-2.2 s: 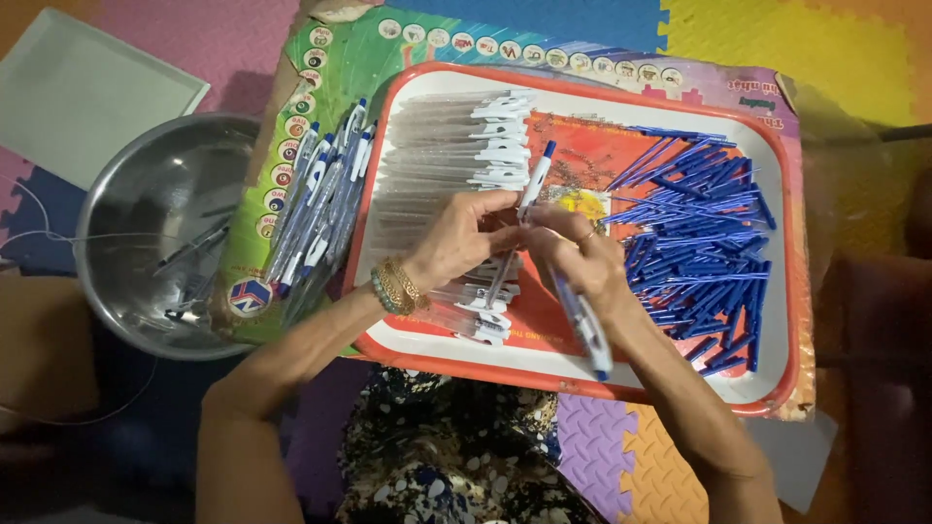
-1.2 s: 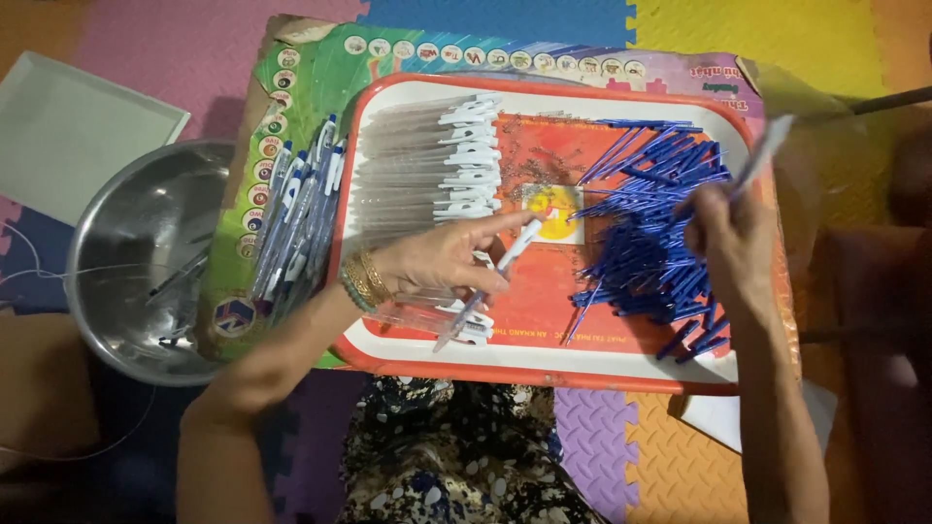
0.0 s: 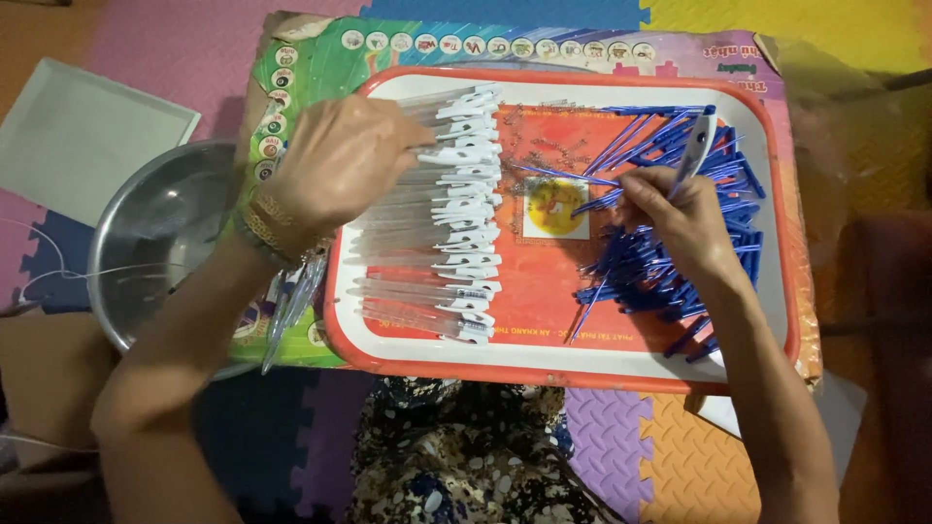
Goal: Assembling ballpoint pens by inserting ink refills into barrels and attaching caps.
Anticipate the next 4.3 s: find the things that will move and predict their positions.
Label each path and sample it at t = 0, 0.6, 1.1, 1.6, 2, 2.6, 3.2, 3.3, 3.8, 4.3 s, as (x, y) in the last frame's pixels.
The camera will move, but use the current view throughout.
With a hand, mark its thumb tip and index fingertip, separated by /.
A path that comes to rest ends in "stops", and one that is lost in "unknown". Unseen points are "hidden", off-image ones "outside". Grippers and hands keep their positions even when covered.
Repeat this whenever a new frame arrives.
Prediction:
blue and white ballpoint pen: (687, 166) (677, 158) (738, 144) (730, 149) (729, 149) (746, 149) (735, 154) (736, 154) (787, 188) (613, 213)
clear pen with white clip: hidden hidden hidden hidden hidden hidden hidden hidden (309, 164) (471, 221)
blue pen plunger: hidden hidden hidden hidden hidden hidden hidden hidden (286, 84) (486, 136)
left hand: (404, 141)/(437, 134) (432, 178)/(447, 162) (299, 200)/(293, 167) (353, 183)/(344, 152) (440, 186)/(440, 132) (357, 135)/(347, 104) (288, 208)/(278, 173) (292, 205)/(273, 182) (323, 199)/(332, 190) (477, 219)/(490, 193)
right hand: (627, 183)/(614, 182) (636, 170)/(631, 181) (722, 142)/(730, 146) (713, 155)/(699, 137) (709, 155)/(695, 143) (714, 142)/(704, 141) (702, 150)/(690, 147) (699, 152)/(687, 151) (768, 146)/(707, 171) (525, 202)/(539, 202)

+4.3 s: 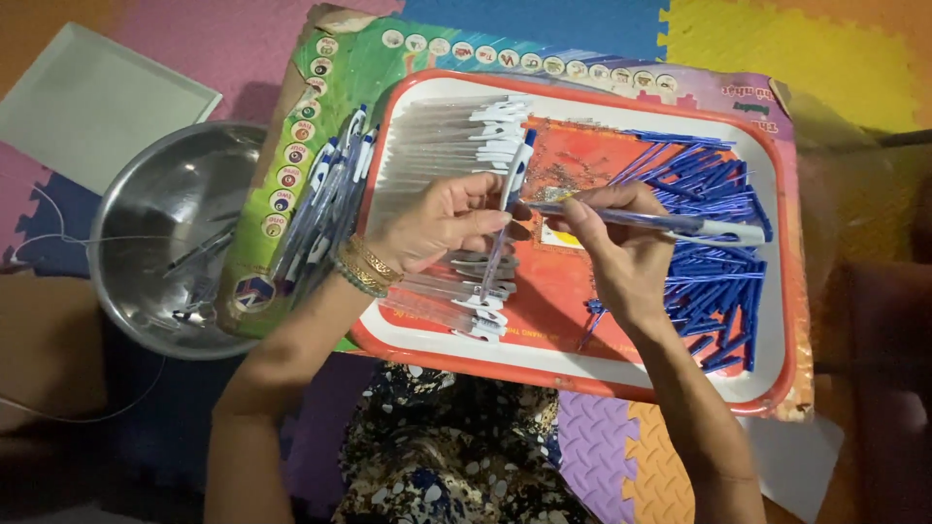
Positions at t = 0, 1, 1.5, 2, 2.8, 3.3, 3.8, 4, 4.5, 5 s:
blue and white ballpoint pen: (648, 221) (681, 180) (775, 106) (740, 161) (738, 127) (732, 124) (693, 136) (763, 119) (793, 130) (813, 125)
clear pen with white clip: (505, 218) (515, 234) (515, 272) (517, 246) (496, 155) hidden hidden hidden hidden hidden
thin blue ink refill: hidden hidden (557, 234) (614, 179) (631, 167) hidden hidden hidden hidden hidden
blue pen plunger: (530, 138) (560, 166) (669, 166) hidden hidden hidden hidden hidden hidden hidden
left hand: (513, 217)/(526, 194) (524, 242)/(539, 210) (527, 272)/(552, 222) (536, 247)/(570, 201) (531, 147)/(521, 168) (448, 271)/(455, 251) (561, 229)/(571, 208) (524, 189)/(539, 177) (348, 171)/(334, 173) (339, 206)/(327, 188)
right hand: (564, 204)/(575, 206) (613, 163)/(576, 184) (726, 122)/(699, 161) (695, 183)/(680, 168) (696, 150)/(681, 156) (687, 150)/(662, 160) (652, 171)/(637, 177) (712, 142)/(703, 158) (746, 152)/(740, 160) (777, 148)/(769, 150)

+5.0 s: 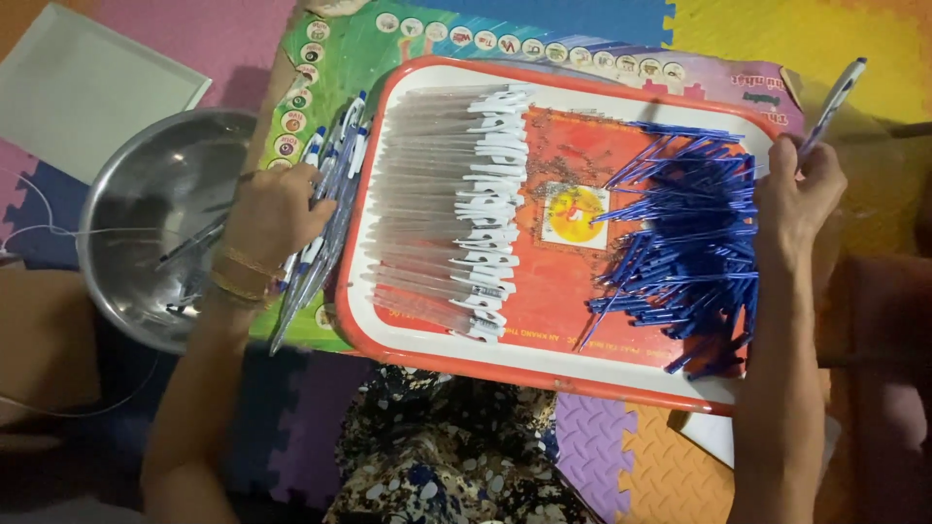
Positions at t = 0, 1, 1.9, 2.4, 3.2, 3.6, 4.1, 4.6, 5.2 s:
blue and white ballpoint pen: (826, 116) (567, 137) (636, 208) (618, 240) (675, 96) (833, 104) (682, 108) (705, 123) (774, 107)
clear pen with white clip: hidden (498, 246) (501, 228) (501, 233) (509, 258) (496, 234) (505, 195) (482, 142) hidden
thin blue ink refill: hidden hidden hidden hidden (533, 234) (568, 185) (588, 163) (619, 150) hidden
blue pen plunger: hidden hidden (527, 150) (532, 158) (589, 178) hidden hidden hidden hidden
left hand: (331, 199)/(318, 180) (509, 253)/(519, 247) (515, 239)/(522, 198) (526, 236)/(525, 208) (531, 257)/(548, 220) (516, 239)/(531, 211) (518, 194)/(532, 178) (534, 158)/(528, 151) (471, 208)/(446, 224)
right hand: (787, 141)/(778, 142) (530, 169)/(520, 153) (542, 202)/(557, 196) (530, 220)/(541, 215) (629, 132)/(608, 157) (779, 124)/(745, 173) (642, 131)/(632, 153) (675, 130)/(661, 142) (712, 127)/(697, 141)

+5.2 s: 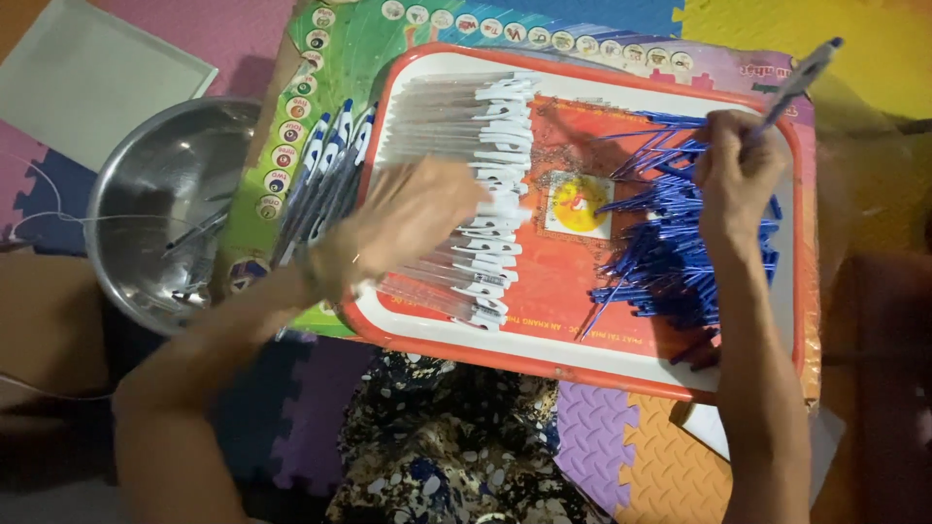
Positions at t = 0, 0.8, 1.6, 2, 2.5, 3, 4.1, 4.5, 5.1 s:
blue and white ballpoint pen: (783, 98) (826, 127) (849, 129) (592, 144) (659, 158) (651, 207) (606, 273) (654, 242) (642, 232)
clear pen with white clip: hidden hidden (272, 159) (492, 227) (507, 244) (510, 240) (517, 227) (517, 225) (525, 225)
blue pen plunger: hidden hidden (292, 95) (532, 158) (541, 168) (542, 163) (537, 152) (541, 151) (550, 153)
left hand: (476, 198)/(450, 213) (379, 210)/(374, 156) (291, 125)/(298, 136) (512, 207)/(522, 160) (529, 243)/(547, 201) (529, 245)/(547, 208) (530, 229)/(537, 200) (532, 229)/(546, 197) (540, 230)/(553, 193)
right hand: (720, 118)/(705, 132) (806, 140)/(797, 139) (813, 135)/(747, 164) (544, 174)/(537, 172) (611, 159)/(589, 166) (545, 206)/(563, 201) (532, 222)/(539, 228) (556, 214)/(567, 213) (541, 207)/(561, 206)

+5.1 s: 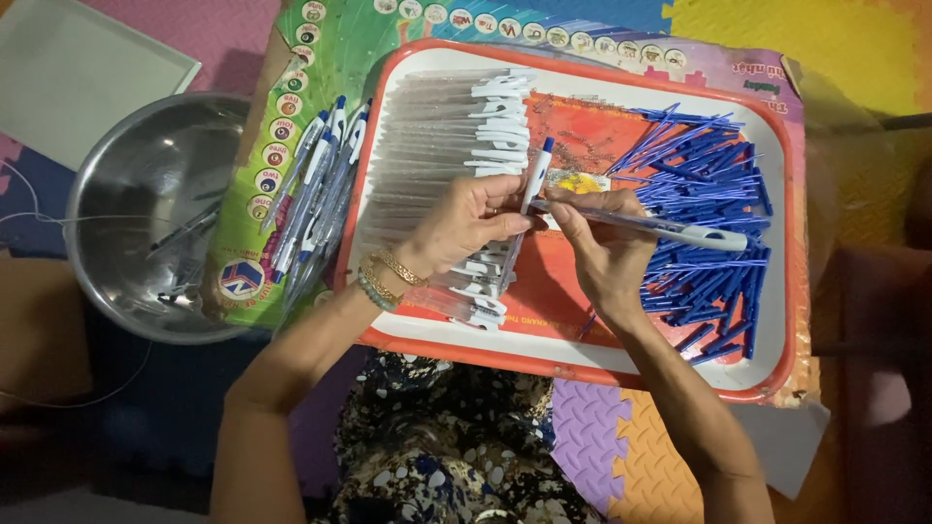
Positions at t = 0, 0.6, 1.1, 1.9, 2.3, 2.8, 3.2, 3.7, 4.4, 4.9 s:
blue and white ballpoint pen: (641, 224) (572, 308) (638, 150) (739, 170) (675, 129) (776, 95) (744, 115) (751, 116) (747, 114) (757, 114)
clear pen with white clip: (523, 218) (519, 215) (526, 259) (525, 259) (528, 251) (509, 204) (500, 147) (501, 137) hidden hidden
thin blue ink refill: hidden hidden hidden (599, 191) (603, 186) (676, 145) hidden hidden hidden hidden
blue pen plunger: (548, 146) (541, 144) (584, 201) hidden hidden hidden hidden hidden hidden hidden
left hand: (538, 224)/(550, 187) (523, 215)/(536, 180) (547, 262)/(574, 216) (534, 262)/(571, 199) (549, 257)/(585, 190) (535, 218)/(557, 158) (523, 157)/(519, 155) (541, 127)/(528, 143) (466, 251)/(469, 234) (466, 294)/(485, 231)
right hand: (540, 201)/(559, 199) (529, 238)/(525, 235) (580, 190)/(574, 202) (697, 185)/(690, 177) (643, 157)/(633, 184) (734, 124)/(727, 125) (719, 141)/(720, 141) (729, 146)/(738, 143) (741, 144)/(742, 116) (739, 142)/(751, 114)

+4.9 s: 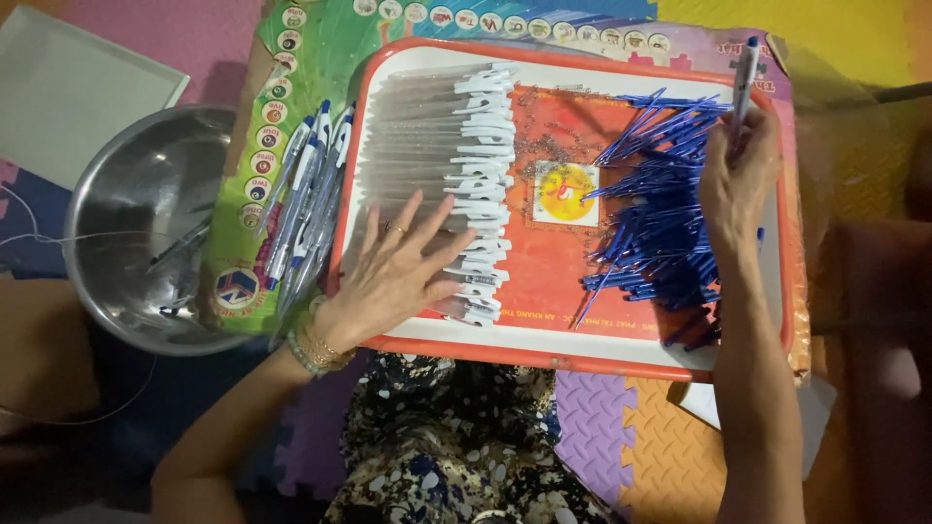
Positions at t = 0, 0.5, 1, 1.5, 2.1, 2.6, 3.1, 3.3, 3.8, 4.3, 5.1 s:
blue and white ballpoint pen: (741, 95) (535, 218) (554, 206) (548, 201) (568, 187) (560, 170) (678, 158) (666, 171) (655, 181) (646, 181) (652, 207)
clear pen with white clip: hidden hidden hidden hidden (263, 151) (482, 243) (489, 205) (501, 196) (510, 196) (511, 203) (506, 205)
left hand: (459, 292)/(474, 228) (430, 282)/(420, 222) (313, 175)/(297, 137) (313, 166)/(295, 151) (281, 155)/(283, 141) (496, 255)/(501, 242) (503, 212)/(513, 186) (517, 204)/(524, 178) (524, 207)/(533, 181) (536, 212)/(542, 177) (514, 212)/(529, 177)
right hand: (724, 125)/(735, 95) (509, 241)/(506, 233) (526, 221)/(533, 220) (533, 222)/(526, 219) (548, 208)/(537, 188) (523, 185)/(509, 173) (688, 136)/(598, 160) (628, 142)/(604, 175) (571, 177)/(579, 173) (563, 178)/(568, 173) (579, 175)/(574, 164)

